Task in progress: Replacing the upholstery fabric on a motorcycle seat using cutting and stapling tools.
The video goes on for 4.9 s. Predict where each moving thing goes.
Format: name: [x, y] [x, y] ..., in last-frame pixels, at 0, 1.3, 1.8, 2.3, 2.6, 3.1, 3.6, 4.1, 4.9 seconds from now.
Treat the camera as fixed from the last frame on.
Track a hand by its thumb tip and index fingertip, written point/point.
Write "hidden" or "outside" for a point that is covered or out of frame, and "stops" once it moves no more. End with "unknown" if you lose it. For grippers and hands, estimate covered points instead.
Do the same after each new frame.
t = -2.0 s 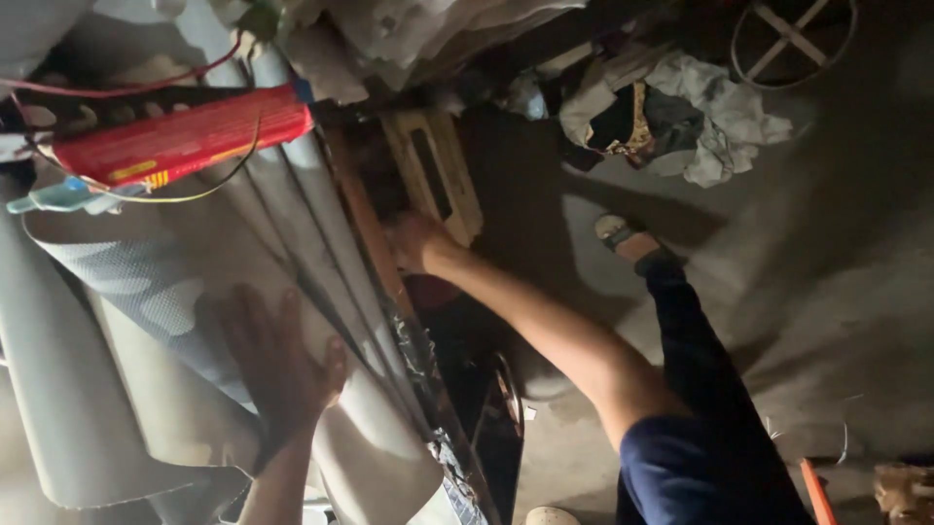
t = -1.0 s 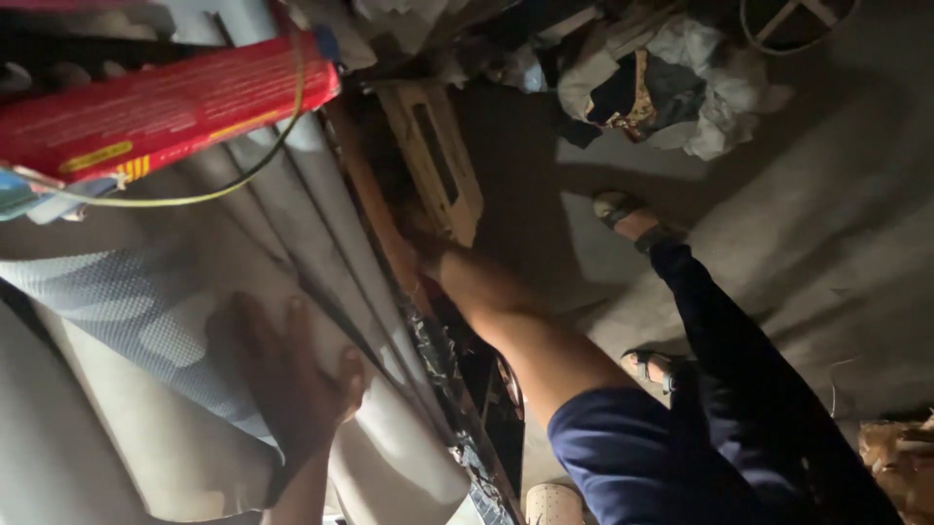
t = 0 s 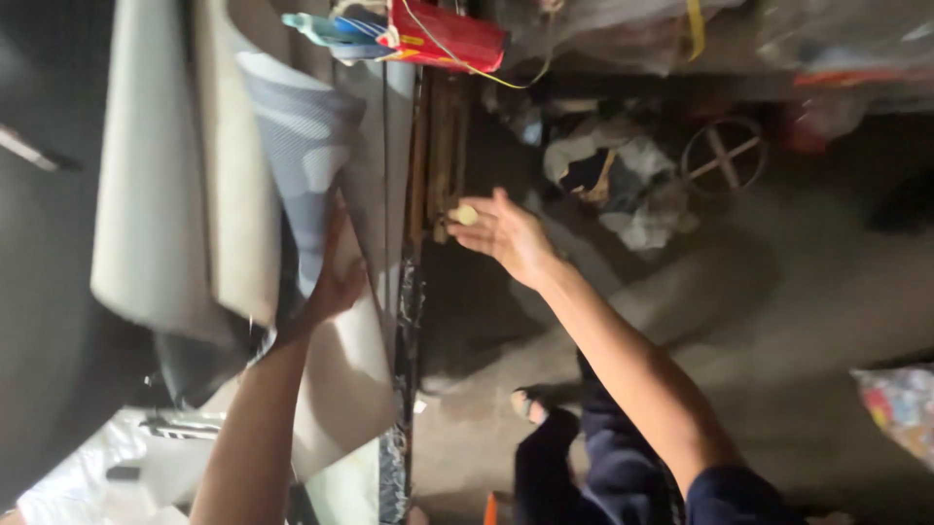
gray upholstery sheet with curved edge: hidden outside outside outside outside outside outside [295, 499] [279, 518]
pointed gray fabric offcut: hidden outside outside outside outside outside [149, 447] [152, 386] [152, 386]
left hand: [363, 260]/[341, 214] outside outside outside outside outside unknown
right hand: [494, 192]/[461, 203] outside unknown

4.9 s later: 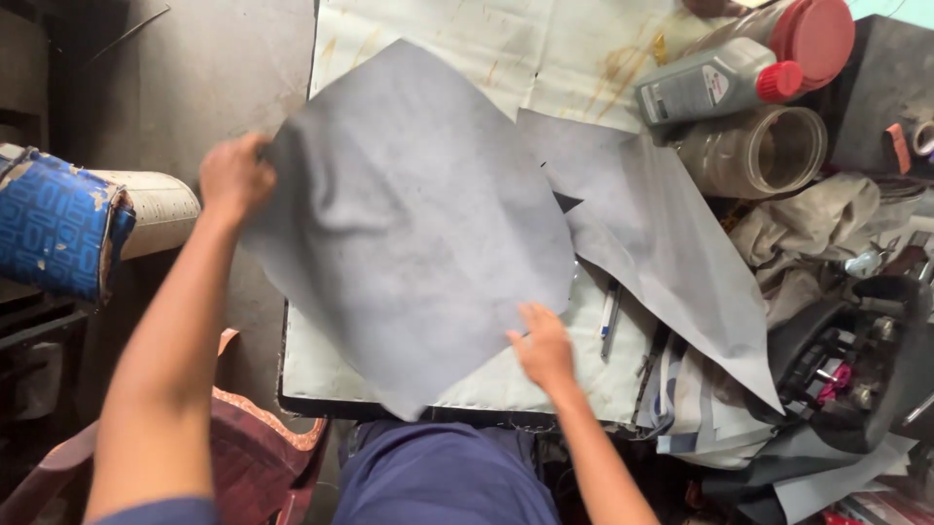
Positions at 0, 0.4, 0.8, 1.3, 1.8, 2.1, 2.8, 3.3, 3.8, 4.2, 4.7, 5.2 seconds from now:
gray upholstery sheet with curved edge: [409, 226] [448, 224] [422, 216] [424, 232] [424, 232] [424, 232] [424, 232] [424, 232] [424, 232] [424, 232] [424, 232] [432, 162]
black motorcycle seat: [932, 376] [932, 376] [932, 376] [932, 376] [932, 376] [869, 358] [873, 345] [471, 267] [401, 250] [437, 257] stops
left hand: [270, 165]/[270, 146] [374, 97]/[384, 75] [480, 278]/[468, 198] [471, 308]/[468, 222] [573, 360]/[569, 309] [794, 417]/[773, 370] [924, 436]/[894, 410] [464, 460]/[458, 427] [380, 379]/[370, 356] [357, 294]/[341, 271] [362, 297]/[351, 284] [306, 293]/[279, 282]
right hand: [506, 341]/[521, 320] [452, 393]/[476, 346] [462, 391]/[488, 349] [857, 389]/[930, 434] outside [910, 409]/[915, 410] [819, 402]/[816, 400] [808, 382]/[798, 376] [468, 303]/[479, 293] [508, 315]/[501, 299] [500, 318]/[498, 309] [534, 294]/[551, 299]

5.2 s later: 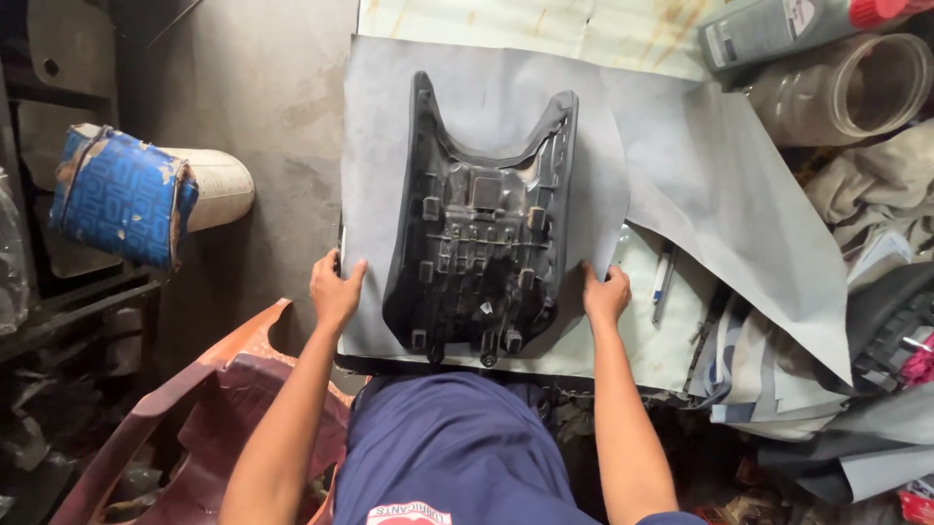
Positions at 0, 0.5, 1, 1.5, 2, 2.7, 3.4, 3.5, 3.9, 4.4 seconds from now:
gray upholstery sheet with curved edge: [482, 124] [487, 119] [482, 121] [485, 122] [484, 132] [491, 134] [476, 86] [476, 86] [476, 92] [484, 80]
black motorcycle seat: [482, 226] [482, 226] [486, 232] [482, 225] [482, 230] [479, 235] [474, 215] stops
left hand: [361, 258]/[335, 248] [365, 264]/[337, 251] [359, 263]/[346, 263] [379, 286]/[375, 288] [358, 311]/[343, 294] [386, 331]/[382, 315] [416, 173]/[399, 152] [408, 169]/[394, 151] [361, 114]/[341, 119] [405, 117]/[388, 104]
right hand: [588, 260]/[606, 266] [580, 275]/[585, 289] [544, 293]/[551, 297] [546, 294]/[558, 280] [592, 312]/[596, 312] [525, 341]/[532, 335] [552, 181]/[551, 178] [550, 179]/[550, 179] [581, 128]/[602, 124] [549, 143]/[561, 129]

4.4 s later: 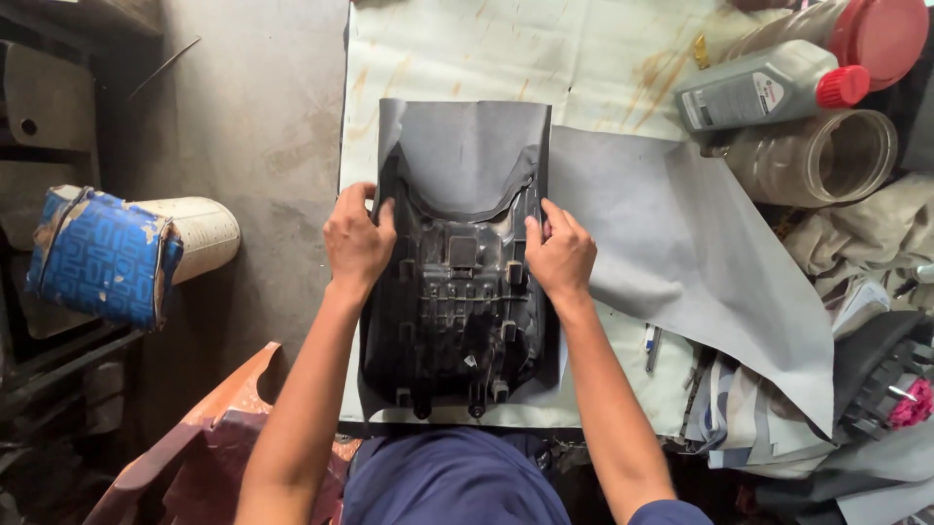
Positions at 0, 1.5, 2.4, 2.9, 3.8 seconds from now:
gray upholstery sheet with curved edge: [464, 163] [465, 207] [335, 255] [354, 263] [367, 278]
black motorcycle seat: [460, 289] [464, 307] [447, 296] [466, 297] [478, 294]
left hand: [387, 202]/[369, 191] [380, 332]/[363, 333] [426, 373]/[427, 382] [430, 402]/[421, 395] [470, 387]/[467, 382]
right hand: [531, 220]/[542, 206] [525, 349]/[550, 341] [479, 305]/[490, 282] [455, 412]/[460, 404] [500, 400]/[502, 395]

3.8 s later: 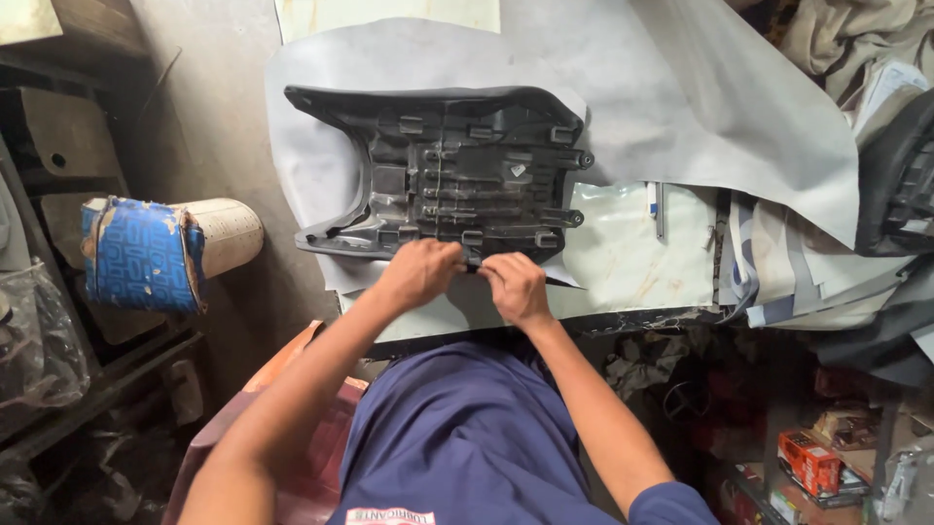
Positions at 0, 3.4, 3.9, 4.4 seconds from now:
gray upholstery sheet with curved edge: [321, 168] [380, 231] [349, 243] [346, 234]
black motorcycle seat: [445, 175] [490, 209] [457, 217] [459, 211]
metal staple gun: hidden [728, 227] [564, 326] hidden
left hand: [455, 266]/[450, 261] [521, 294]/[519, 279] [499, 292]/[502, 276] [505, 295]/[508, 275]
right hand: [484, 269]/[485, 264] [775, 258]/[739, 221] [581, 345]/[570, 321] [534, 286]/[536, 268]

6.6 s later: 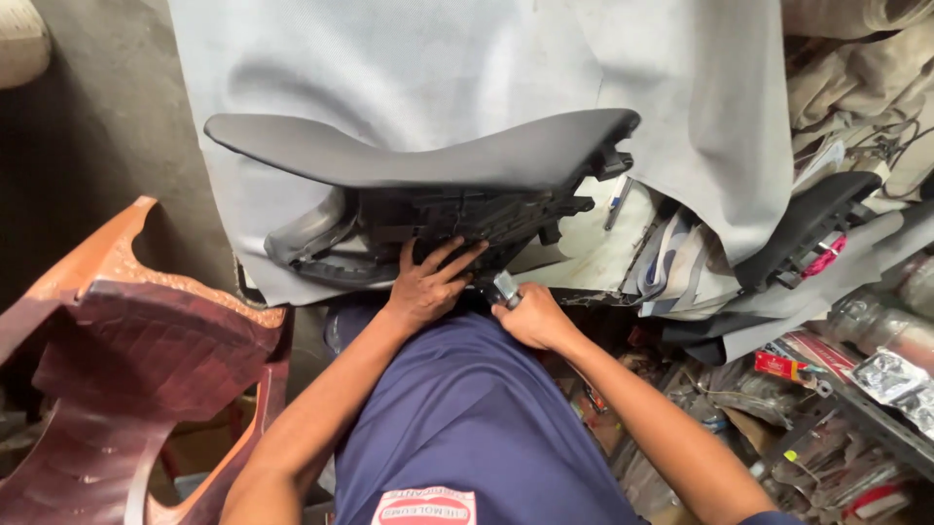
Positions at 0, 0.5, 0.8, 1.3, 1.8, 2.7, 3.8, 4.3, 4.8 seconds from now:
gray upholstery sheet with curved edge: [379, 80] [397, 45] [327, 172] outside outside [534, 40] [458, 148] [424, 119] [468, 110]
black motorcycle seat: [438, 190] [450, 177] [475, 179] [450, 161] [395, 118] [388, 171] [255, 238] [281, 222] [310, 186]
metal staple gun: [505, 289] [576, 284] [613, 260] stops
left hand: [459, 284]/[465, 279] [470, 283]/[482, 277] [466, 287]/[481, 278] [472, 244]/[462, 245] [312, 198]/[298, 170] [456, 301]/[441, 280] [279, 326]/[252, 329] [338, 301]/[330, 293] [286, 289]/[300, 293]
right hand: [496, 311]/[510, 311] [559, 308]/[573, 293] [579, 267]/[593, 253] outside [558, 107]/[572, 114] [518, 192]/[502, 195] [324, 288]/[280, 288] [358, 294]/[354, 293] [373, 297]/[373, 289]

